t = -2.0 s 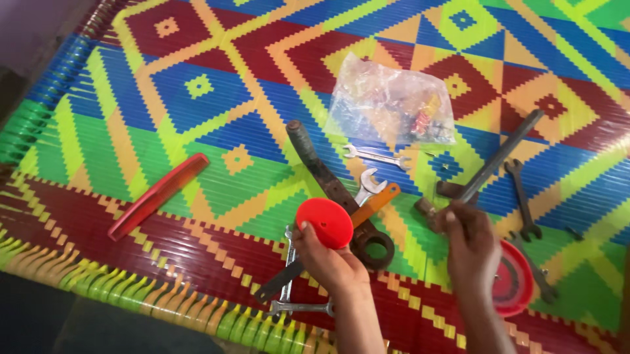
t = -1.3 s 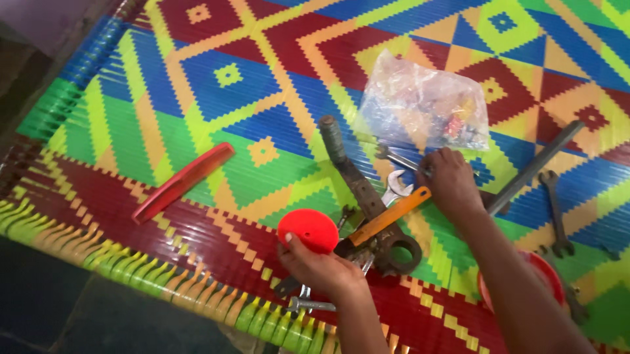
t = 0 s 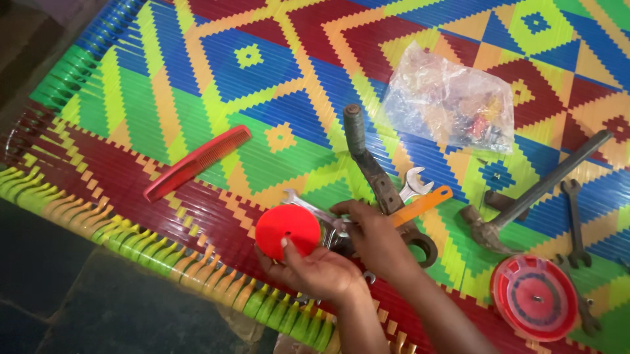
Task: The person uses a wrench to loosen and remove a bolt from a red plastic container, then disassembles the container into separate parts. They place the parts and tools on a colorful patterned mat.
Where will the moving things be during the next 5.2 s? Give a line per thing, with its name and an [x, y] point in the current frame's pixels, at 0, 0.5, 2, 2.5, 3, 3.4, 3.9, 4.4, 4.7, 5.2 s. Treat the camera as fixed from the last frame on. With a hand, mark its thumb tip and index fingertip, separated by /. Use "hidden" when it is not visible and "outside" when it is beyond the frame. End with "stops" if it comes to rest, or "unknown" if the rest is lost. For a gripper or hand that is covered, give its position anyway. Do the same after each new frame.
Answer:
red plastic disc: [287, 232] [340, 194] [454, 286] [457, 285] [452, 284] [452, 287] [450, 286] [473, 282] [462, 246] [316, 238]
orange and black hacksaw blade: [394, 220] [370, 230] [262, 235] [283, 214] [253, 175] stops
shiny silver wrench: [317, 212] [285, 200] stops
small dark steel wrench: [354, 222] [354, 222] [354, 222] [354, 222] [356, 210] [343, 209] [327, 206] [326, 213] stops
left hand: [284, 243]/[258, 239] [333, 212]/[309, 187] [289, 232]/[275, 228] [270, 236]/[261, 223] [369, 217]/[359, 200] [380, 238]/[366, 217] [375, 218]/[363, 195] [433, 211]/[426, 196] [452, 217]/[446, 207] [284, 229]/[303, 222]
right hand: [344, 224]/[336, 207] [390, 221]/[383, 212] [471, 285]/[462, 277] [476, 285]/[469, 275] [471, 284]/[467, 275] [471, 288]/[467, 278] [468, 289]/[461, 279] [494, 291]/[489, 268] [480, 291]/[469, 262] [347, 264]/[348, 234]

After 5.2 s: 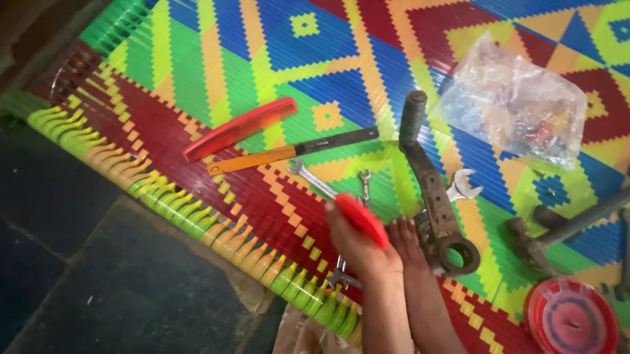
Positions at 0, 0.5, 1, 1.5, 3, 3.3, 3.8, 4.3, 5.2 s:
red plastic disc: [361, 220] [474, 227] [474, 228] [483, 234] [313, 203] [315, 205] [323, 204] [311, 202] [385, 192]
medium silver wrench: [349, 281] [349, 281] [349, 281] [349, 281] [383, 207] [383, 216] stops
small silver wrench: hidden hidden hidden hidden hidden [418, 267] [405, 241] hidden hidden
large silver wrench: [443, 200] [443, 200] [443, 200] [443, 200] [443, 200] [443, 200] [457, 181] [453, 156] [448, 165]
left hand: [329, 205]/[349, 201] [459, 189]/[461, 185] [458, 194]/[461, 190] [474, 194]/[474, 189] [309, 213]/[297, 202] [311, 216]/[293, 204] [316, 214]/[299, 200] [306, 212]/[298, 194] [386, 195]/[375, 166]
right hand: [389, 252]/[394, 222] [350, 227]/[379, 183] [352, 217]/[384, 176] [361, 205]/[358, 176] [369, 231]/[386, 200] [366, 225]/[386, 191] [346, 213]/[375, 180] [346, 201]/[366, 166] [382, 199]/[377, 176]

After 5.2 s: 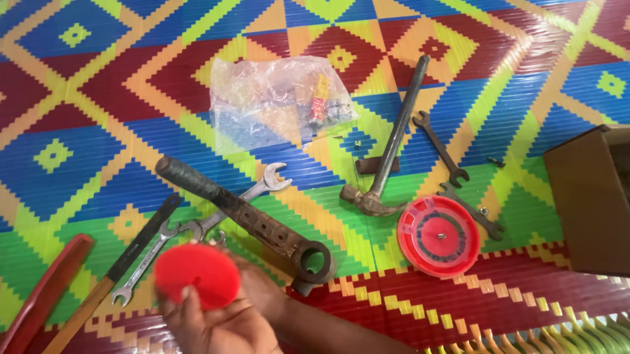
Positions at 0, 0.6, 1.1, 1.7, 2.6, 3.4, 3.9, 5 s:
red plastic disc: [197, 277] [263, 259] [363, 212] [375, 210] [380, 218] [398, 221] stops
dull grey steel wrench: [472, 211] [472, 211] [472, 211] [456, 217] [446, 206] [495, 238] [467, 242] [445, 256]
left hand: [178, 293]/[159, 273] [235, 259]/[235, 249] [355, 219]/[332, 194] [373, 220]/[348, 194] [378, 222]/[359, 198] [310, 220]/[302, 208] [274, 252]/[222, 257] [269, 255]/[241, 265]
right hand: [213, 275]/[198, 257] [349, 185]/[347, 164] [483, 226]/[481, 209] [467, 238]/[475, 229] [460, 226]/[453, 223] [501, 218]/[492, 227] [468, 226]/[459, 213] [436, 232]/[416, 225]

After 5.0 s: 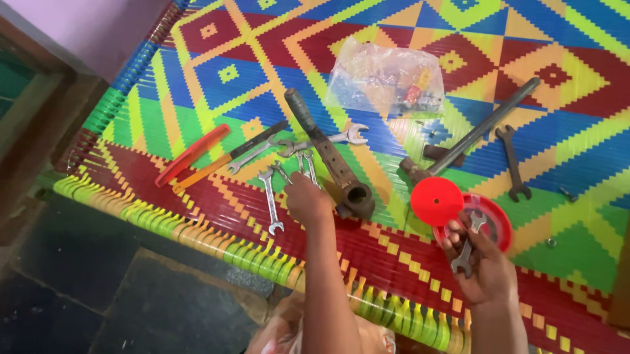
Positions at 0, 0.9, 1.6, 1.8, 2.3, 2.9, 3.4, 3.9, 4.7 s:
dull grey steel wrench: [470, 243] [483, 237] [502, 231] [500, 234] [499, 233] [482, 232] [491, 234] [479, 239] [475, 234]
medium silver wrench: hidden [458, 194] [488, 215] [489, 218] [482, 218] [471, 214] [452, 201] [431, 181] [307, 174]
small dark steel wrench: [283, 174] [291, 190] stops
left hand: [323, 184]/[301, 181] [449, 200]/[451, 178] [465, 218]/[471, 195] [466, 221]/[473, 193] [463, 222]/[469, 194] [455, 218]/[460, 190] [440, 204]/[438, 174] [423, 185]/[412, 157] [322, 164]/[298, 167]
right hand: [477, 229]/[461, 217] [533, 222]/[478, 201] [558, 223]/[501, 191] [548, 225]/[500, 195] [554, 226]/[500, 195] [503, 224]/[490, 208] [566, 229]/[505, 194] [531, 228]/[491, 202] [496, 220]/[475, 205]

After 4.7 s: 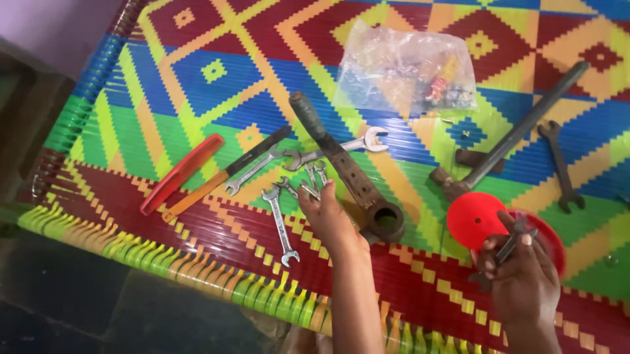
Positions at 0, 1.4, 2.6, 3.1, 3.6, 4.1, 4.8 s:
shiny silver wrench: [253, 171] [238, 184] [258, 184] [348, 187] [352, 172] [359, 174] [370, 178]
dull grey steel wrench: [504, 250] [275, 231] [276, 236] [316, 185] [334, 173] [342, 185] [345, 191]
left hand: [329, 181]/[300, 182] [268, 234]/[288, 222] [267, 237]/[287, 224] [320, 177]/[338, 167] [346, 173]/[360, 166] [348, 183]/[365, 166] [360, 188]/[371, 173]
right hand: [530, 236]/[503, 216] [259, 177]/[252, 164] [284, 184]/[278, 180] [361, 211]/[354, 194] [369, 209]/[360, 177] [395, 207]/[388, 171] [399, 204]/[390, 172]

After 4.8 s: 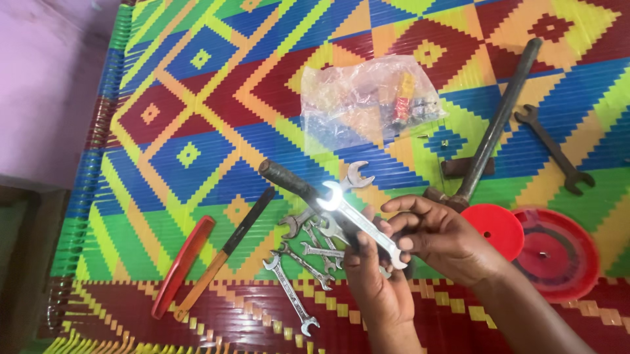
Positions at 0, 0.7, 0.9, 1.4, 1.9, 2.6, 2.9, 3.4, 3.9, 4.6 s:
shiny silver wrench: [365, 224] [355, 223] [357, 222] [359, 218] [367, 197] [308, 255] [308, 255] [308, 255] [308, 255] hidden
dull grey steel wrench: [346, 241] [346, 250] [346, 249] [339, 241] [336, 250] [347, 238] [361, 233] [392, 190] [347, 225] [344, 239]
left hand: [359, 236]/[367, 213] [361, 226]/[359, 215] [359, 226]/[361, 214] [355, 226]/[361, 211] [316, 252]/[344, 213] [326, 240]/[358, 211] [338, 227]/[375, 204] [335, 236]/[350, 229] [325, 239]/[334, 213] [314, 249]/[324, 216]
right hand: [404, 241]/[385, 209] [391, 227]/[375, 228] [396, 223]/[375, 224] [406, 213]/[377, 218] [407, 210]/[388, 198] [392, 229]/[391, 231] [403, 229]/[409, 227] [425, 197]/[417, 186] [388, 238]/[381, 233] [386, 245]/[380, 224]

